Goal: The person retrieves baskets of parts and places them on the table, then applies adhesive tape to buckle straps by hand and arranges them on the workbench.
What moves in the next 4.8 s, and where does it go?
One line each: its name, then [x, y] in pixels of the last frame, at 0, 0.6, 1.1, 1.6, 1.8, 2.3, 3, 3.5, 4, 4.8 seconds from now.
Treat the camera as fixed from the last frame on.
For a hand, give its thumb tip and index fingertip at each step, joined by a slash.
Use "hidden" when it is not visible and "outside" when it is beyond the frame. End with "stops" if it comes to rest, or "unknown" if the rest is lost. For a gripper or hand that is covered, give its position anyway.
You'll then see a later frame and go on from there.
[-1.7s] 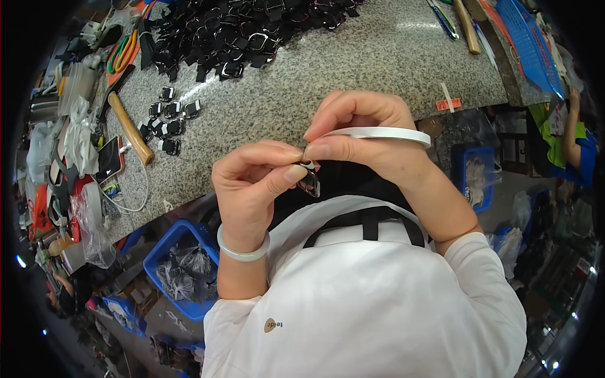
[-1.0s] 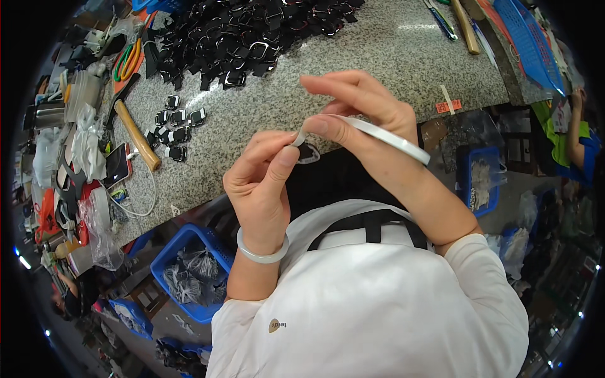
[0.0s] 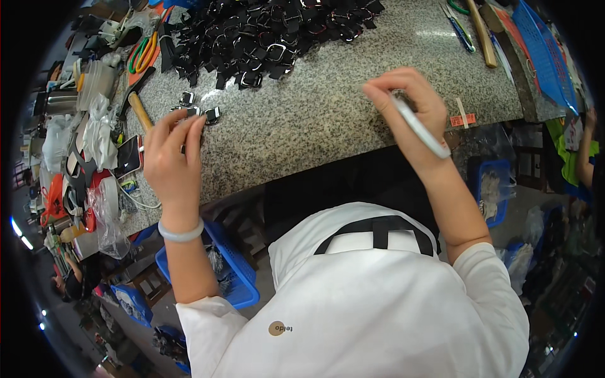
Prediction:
white adhesive tape roll: [419, 126] [412, 132] [417, 130] [394, 112] [389, 118] [387, 160] [401, 137] [399, 147] [391, 150] [402, 149]
metal buckle with black strap: hidden hidden [265, 89] [302, 113] [309, 116] [318, 123] [318, 147] [322, 151] [316, 140] [318, 162]
left hand: [201, 125]/[197, 120] [245, 93]/[243, 76] [261, 86]/[264, 74] [282, 123]/[286, 112] [289, 128]/[293, 114] [309, 137]/[305, 122] [293, 145]/[306, 137] [309, 161]/[298, 145] [310, 153]/[311, 134] [309, 162]/[306, 145]
right hand: [368, 91]/[375, 87] [360, 101]/[366, 95] [367, 96]/[371, 90] [339, 91]/[333, 79] [333, 104]/[324, 93] [328, 134]/[330, 105] [340, 142]/[336, 105] [332, 156]/[332, 121] [336, 143]/[348, 115] [327, 145]/[327, 130]

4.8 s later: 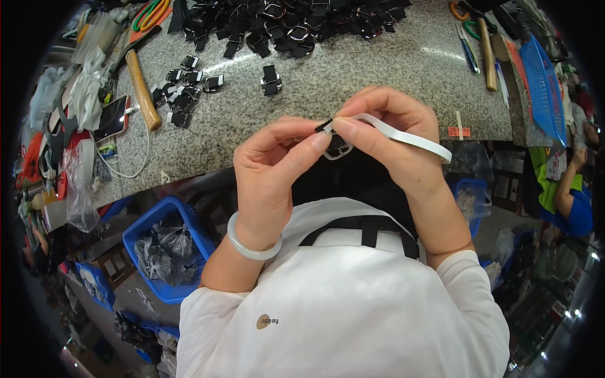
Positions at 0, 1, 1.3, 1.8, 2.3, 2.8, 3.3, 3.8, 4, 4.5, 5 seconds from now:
white adhesive tape roll: [414, 143] [403, 136] [406, 143] [405, 132] [399, 140] [410, 134] [401, 137] [406, 132] [403, 133] [402, 134] [397, 134]
metal buckle with black strap: [334, 141] [327, 168] [328, 145] [329, 147] [314, 147] [257, 118] [203, 95] stops
metal buckle with black strap: [271, 80] [271, 80] [271, 80] [271, 80] [271, 80] [273, 79] [324, 107] [329, 115] stops
left hand: [318, 143]/[317, 125] [322, 157]/[309, 146] [320, 140]/[326, 126] [318, 139]/[315, 120] [316, 141]/[318, 131] [272, 97]/[268, 76] [303, 111]/[304, 99] [307, 123]/[313, 110] [308, 124]/[313, 112] [308, 130]/[310, 117] [317, 138]/[318, 118]
right hand: [342, 127]/[343, 113] [341, 145]/[340, 133] [343, 128]/[349, 124] [345, 125]/[346, 105] [337, 129]/[342, 120] [366, 99]/[372, 93] [335, 128]/[345, 89] [351, 123]/[350, 93] [348, 133]/[346, 99] [339, 129]/[343, 100] [343, 125]/[351, 96]

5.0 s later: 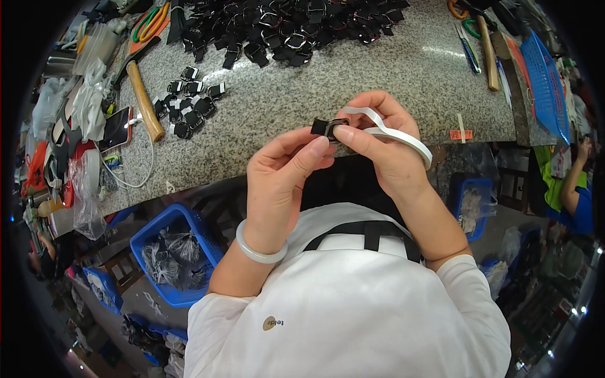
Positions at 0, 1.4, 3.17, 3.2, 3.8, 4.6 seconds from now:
white adhesive tape roll: [397, 143] [403, 152] [395, 142] [393, 143] [414, 127] [370, 134]
metal buckle with black strap: [330, 129] [319, 148] [321, 145] [315, 145] hidden hidden
metal buckle with black strap: [232, 56] [232, 56] [232, 56] [232, 56] [232, 56] [312, 106]
left hand: [317, 148]/[318, 128] [311, 151]/[309, 138] [310, 143]/[306, 127] [310, 142]/[307, 126] [204, 97]/[201, 87] [281, 121]/[299, 106]
right hand: [343, 135]/[350, 105] [332, 140]/[331, 129] [327, 131]/[339, 122] [326, 132]/[337, 121] [367, 93]/[377, 93] [339, 102]/[319, 91]

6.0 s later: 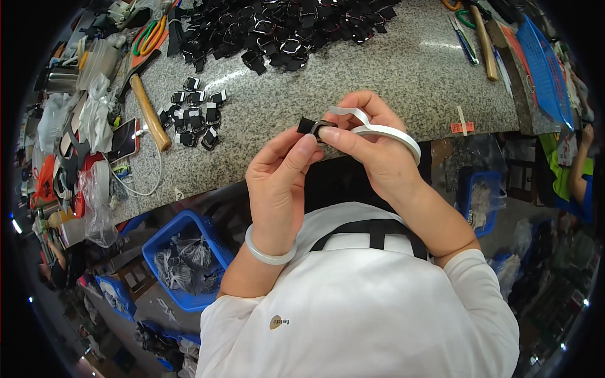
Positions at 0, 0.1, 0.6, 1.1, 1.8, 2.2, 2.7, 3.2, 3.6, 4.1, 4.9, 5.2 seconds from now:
white adhesive tape roll: [386, 138] [385, 137] [399, 134] [396, 138] [400, 139] [386, 137] [396, 141] [381, 137] [416, 115] [396, 132] [396, 131] [378, 154]
metal buckle with black strap: [316, 128] [315, 127] [313, 143] [320, 158] [314, 167] [315, 170] [315, 147] [314, 150] hidden hidden [220, 126] [220, 126]
metal buckle with black strap: [253, 62] [253, 62] [253, 62] [253, 62] [253, 62] [253, 62] [253, 62] [253, 62] [253, 62] [251, 55] [321, 121] [329, 141]
left hand: [304, 147]/[304, 128] [303, 145]/[302, 126] [295, 146]/[294, 133] [310, 159]/[305, 145] [300, 165]/[293, 151] [304, 165]/[296, 153] [303, 146]/[302, 130] [301, 144]/[299, 128] [240, 142]/[240, 131] [257, 69]/[253, 61] [298, 132]/[300, 118] [302, 159]/[311, 143]
right hand: [331, 136]/[339, 107] [330, 136]/[339, 107] [335, 136]/[332, 119] [327, 145]/[331, 136] [328, 144]/[327, 124] [318, 154]/[323, 143] [329, 120]/[332, 87] [316, 137]/[325, 128] [360, 91]/[368, 90] [347, 104]/[355, 101] [344, 119]/[339, 91] [348, 113]/[330, 120]

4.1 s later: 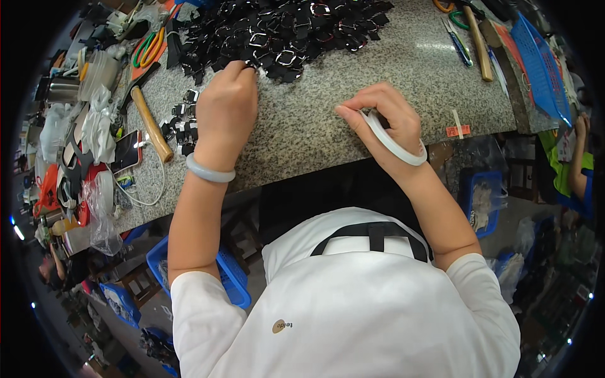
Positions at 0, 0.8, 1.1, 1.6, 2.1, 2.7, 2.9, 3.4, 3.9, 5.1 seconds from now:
white adhesive tape roll: [393, 139] [392, 138] [375, 161] [375, 157] [379, 155] [379, 154] [378, 153] [378, 151] [383, 146] [385, 148]
metal buckle with black strap: [251, 66] [319, 131] [327, 150] [317, 164] [311, 153] [313, 158] [314, 154] [315, 141] [302, 161] [312, 192]
left hand: [257, 79]/[253, 72] [298, 142]/[299, 128] [302, 169]/[310, 153] [291, 188]/[304, 174] [308, 172]/[298, 144] [302, 171]/[302, 157] [301, 167]/[301, 151] [301, 157]/[302, 139] [287, 162]/[288, 147] [298, 187]/[291, 171]
right hand: [345, 112]/[353, 110] [341, 129]/[337, 100] [345, 123]/[329, 129] [323, 158]/[313, 142] [324, 154]/[328, 131] [325, 157]/[331, 126] [322, 157]/[332, 128] [327, 145]/[344, 119] [319, 151]/[316, 139] [318, 157]/[319, 138]

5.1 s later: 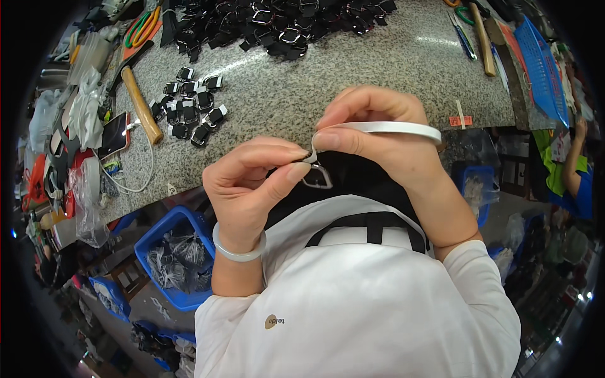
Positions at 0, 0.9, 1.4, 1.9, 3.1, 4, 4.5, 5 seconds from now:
white adhesive tape roll: [395, 129] [402, 124] [386, 129] [427, 108] [389, 134] [403, 132] [402, 128] [397, 134]
metal buckle with black strap: [316, 174] [321, 143] [316, 139] hidden hidden hidden hidden hidden
metal buckle with black strap: hidden hidden hidden hidden [336, 110] [327, 123] stops
left hand: [299, 169]/[292, 152] [306, 142]/[302, 125] [306, 137]/[306, 121] [184, 103]/[179, 99] [304, 128]/[323, 119] [309, 134]/[304, 124] [313, 137]/[298, 110] [310, 134]/[312, 113]
right hand: [323, 136]/[324, 117] [329, 116]/[331, 85] [321, 126]/[328, 117] [376, 87]/[381, 77] [354, 98]/[332, 100] [345, 124]/[353, 93] [344, 123]/[347, 94] [342, 128]/[353, 95]

